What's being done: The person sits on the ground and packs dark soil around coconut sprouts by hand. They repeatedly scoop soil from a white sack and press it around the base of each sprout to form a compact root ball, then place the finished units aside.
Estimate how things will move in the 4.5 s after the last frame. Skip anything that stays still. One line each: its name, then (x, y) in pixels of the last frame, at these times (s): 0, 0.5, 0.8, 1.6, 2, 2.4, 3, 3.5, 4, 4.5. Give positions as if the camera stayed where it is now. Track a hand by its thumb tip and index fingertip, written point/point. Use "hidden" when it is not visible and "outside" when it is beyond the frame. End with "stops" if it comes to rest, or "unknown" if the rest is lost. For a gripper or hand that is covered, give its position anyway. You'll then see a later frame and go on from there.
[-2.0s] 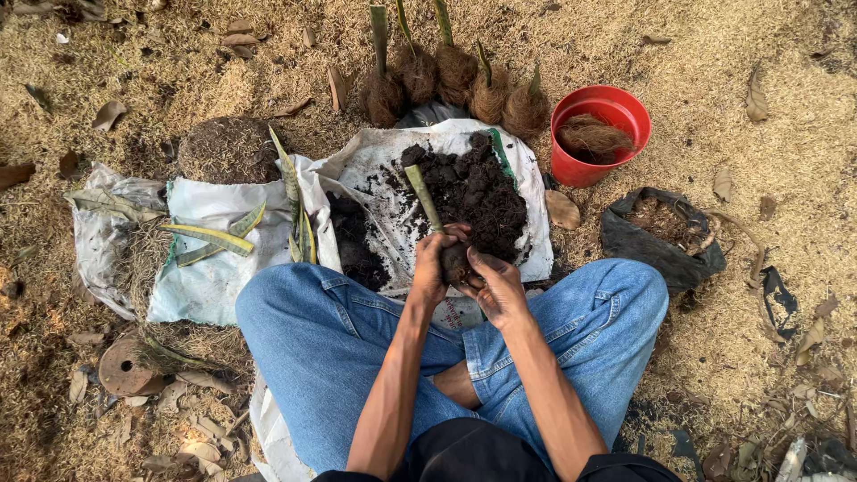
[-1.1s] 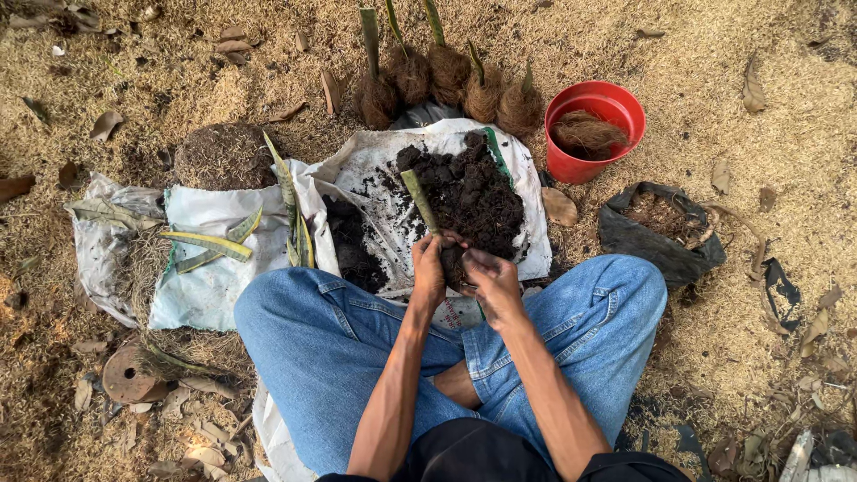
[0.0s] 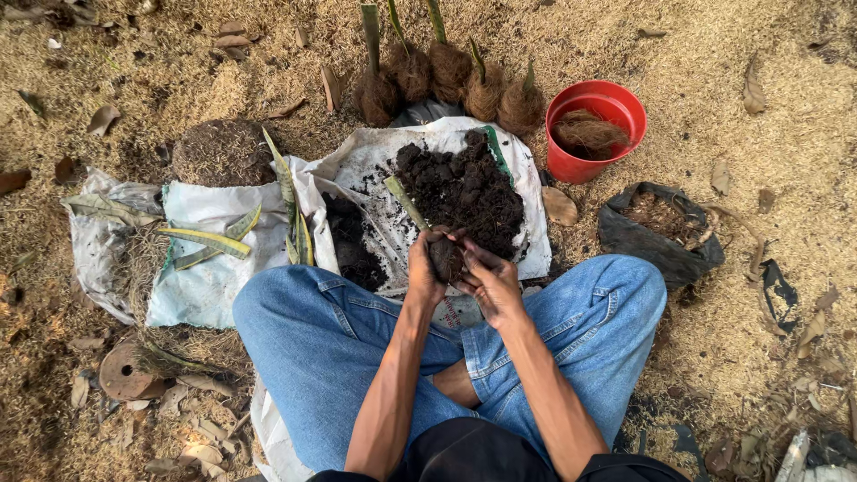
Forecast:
left hand: (436, 233)/(447, 236) (426, 229)/(436, 230) (418, 227)/(435, 231) (417, 225)/(431, 226) (422, 227)/(433, 228) (421, 228)/(432, 228) (433, 218)/(445, 230) (442, 219)/(449, 221) (449, 227)/(450, 227) (446, 226)/(450, 226)
right hand: (469, 260)/(467, 250) (452, 275)/(454, 255) (447, 276)/(454, 257) (450, 268)/(454, 249) (453, 270)/(455, 261) (454, 266)/(457, 253) (460, 267)/(466, 248) (456, 263)/(463, 244) (462, 259)/(463, 246) (455, 262)/(460, 242)

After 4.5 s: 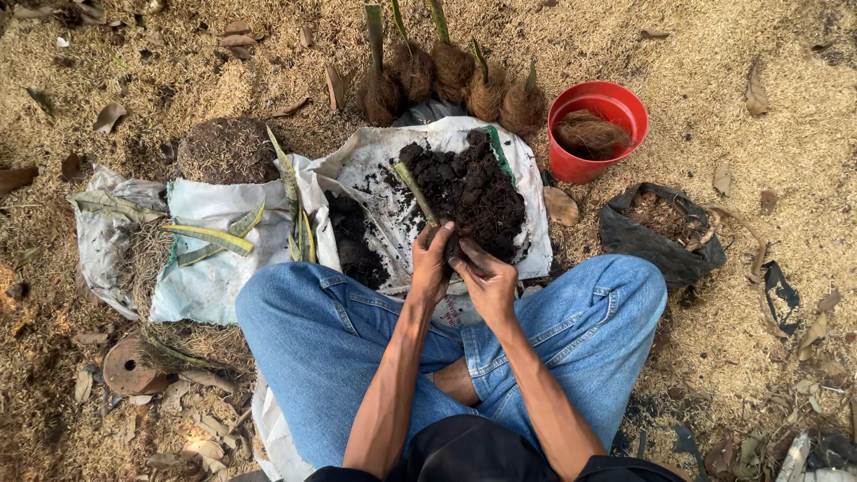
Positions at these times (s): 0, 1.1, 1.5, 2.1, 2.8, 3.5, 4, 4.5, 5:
green leaf cutting with dark soil ball: (447, 244) (454, 244) (456, 241) (450, 242) (451, 245) (448, 242) (451, 248) (415, 241) (411, 235)
left hand: (447, 226)/(452, 226) (458, 229)/(457, 227) (431, 224)/(460, 219) (427, 218)/(456, 217) (450, 228)/(459, 228) (435, 217)/(458, 220) (432, 225)/(456, 221) (397, 221)/(411, 217) (383, 218)/(400, 216)
right hand: (456, 261)/(461, 242) (469, 258)/(472, 241) (478, 252)/(475, 245) (464, 258)/(466, 243) (451, 266)/(457, 241) (460, 261)/(469, 242) (473, 255)/(481, 237) (506, 238)/(505, 230) (487, 255)/(473, 230)

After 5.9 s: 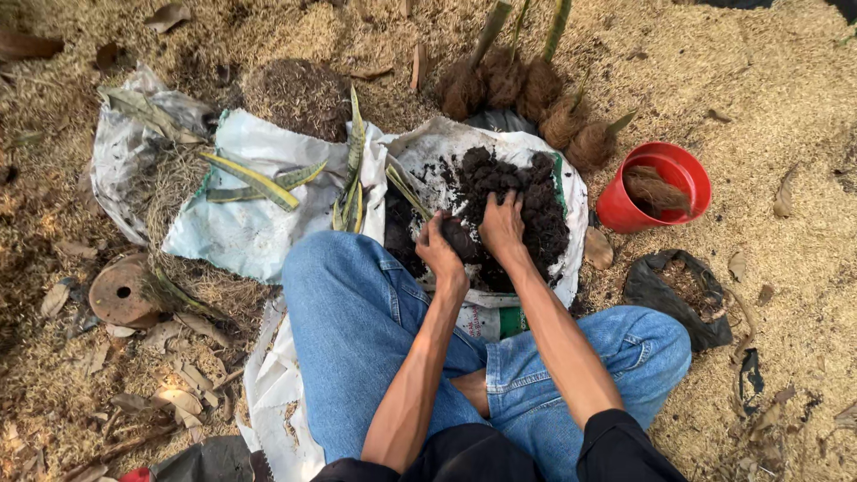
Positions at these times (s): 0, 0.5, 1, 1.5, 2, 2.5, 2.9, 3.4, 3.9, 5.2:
green leaf cutting with dark soil ball: (454, 236) (455, 237) (437, 233) (433, 232) (440, 231) (447, 244) (448, 249) (456, 249) (456, 247) (442, 245)
handful of dark soil: hidden (495, 211) (474, 224) (462, 237) (499, 245) (490, 250) (486, 245) (480, 250) (481, 251) (487, 256)
left hand: (434, 212)/(447, 211) (438, 215)/(449, 215) (415, 213)/(430, 210) (414, 211)/(427, 208) (423, 204)/(437, 205) (447, 220)/(454, 225) (466, 228)/(463, 229) (476, 245)/(453, 237) (467, 242)/(451, 227) (455, 222)/(455, 224)
right hand: (488, 214)/(489, 180) (485, 209)/(489, 188) (467, 232)/(466, 215) (463, 245)/(441, 223) (504, 227)/(495, 217) (503, 214)/(485, 219) (508, 213)/(478, 217) (499, 217)/(471, 221) (502, 215)/(476, 222) (508, 216)/(493, 248)

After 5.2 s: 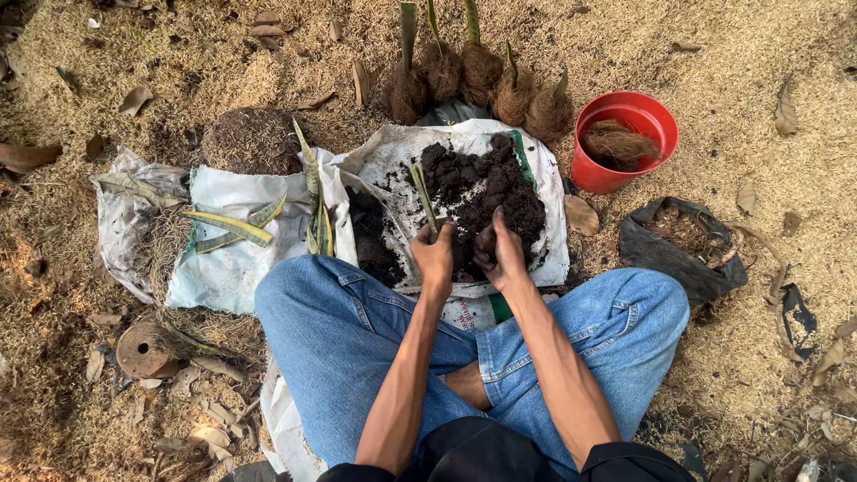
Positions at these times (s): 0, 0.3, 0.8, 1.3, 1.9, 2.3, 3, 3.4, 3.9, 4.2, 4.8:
green leaf cutting with dark soil ball: (443, 245) (445, 245) (446, 245) (451, 235) (457, 244) (452, 239) (456, 241) (465, 242) (472, 242) (475, 244) (465, 239)
handful of dark soil: (486, 246) (482, 248) (493, 239) (479, 233) (495, 247) (492, 237) (494, 231) (493, 234) (486, 239) hidden hidden
left hand: (450, 220)/(452, 222) (448, 219)/(450, 223) (442, 218)/(448, 221) (431, 211)/(449, 209) (442, 211)/(461, 225) (439, 215)/(456, 213) (432, 220)/(459, 216) (444, 223)/(468, 218) (468, 223)/(473, 230) (485, 226)/(479, 236) (459, 218)/(465, 224)
right hand: (498, 202)/(490, 237) (490, 202)/(485, 236) (505, 203)/(495, 219) (489, 210)/(471, 213) (523, 211)/(511, 216) (497, 198)/(479, 218) (507, 208)/(487, 218) (505, 232)/(505, 223) (483, 246)/(485, 225) (489, 244)/(490, 227) (476, 248)/(483, 228)

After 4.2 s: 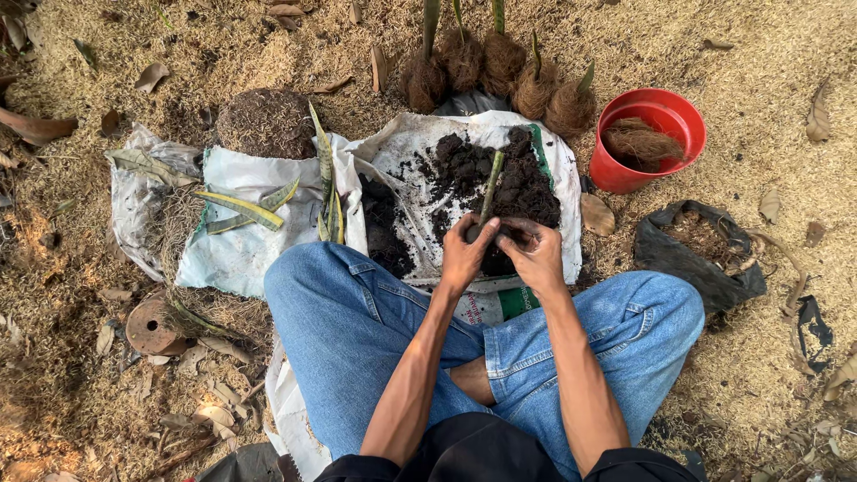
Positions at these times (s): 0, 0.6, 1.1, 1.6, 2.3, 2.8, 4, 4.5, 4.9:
green leaf cutting with dark soil ball: (485, 238) (476, 233) (479, 233) (470, 235) stops
left hand: (496, 221)/(490, 230) (470, 212)/(476, 218) (474, 210)/(479, 223) (479, 220)/(476, 219) (455, 209)/(467, 215) (461, 213)/(473, 212) (470, 215)/(476, 230) (462, 215)/(475, 223) (456, 214)/(477, 222)
right hand: (499, 239)/(501, 222) (486, 243)/(494, 223) (482, 241)/(493, 220) (481, 239)/(492, 219) (480, 243)/(493, 225) (481, 237)/(490, 239) (469, 245)/(473, 229) (470, 251)/(481, 229) (469, 252)/(491, 222)

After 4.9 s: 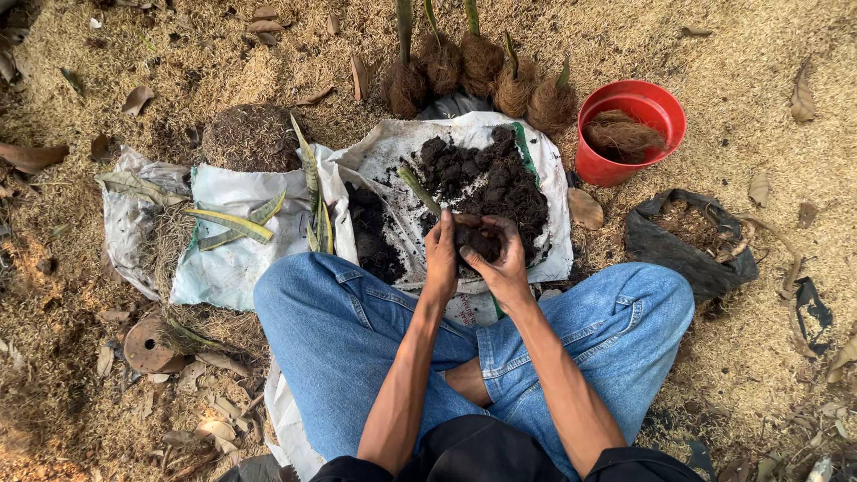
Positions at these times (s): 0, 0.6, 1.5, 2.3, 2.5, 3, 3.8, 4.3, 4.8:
left hand: (449, 216)/(471, 222) (461, 218)/(467, 219) (428, 218)/(453, 217) (428, 218)/(460, 210) (448, 215)/(469, 215) (474, 223)/(479, 231) (473, 225)/(470, 228) (465, 221)/(458, 222) (446, 213)/(463, 216)
right hand: (464, 253)/(484, 222) (497, 232)/(492, 223) (505, 232)/(511, 218) (492, 240)/(501, 223) (482, 246)/(489, 223) (486, 242)/(490, 229) (481, 245)/(485, 227) (510, 233)/(510, 222) (479, 238)/(483, 227)

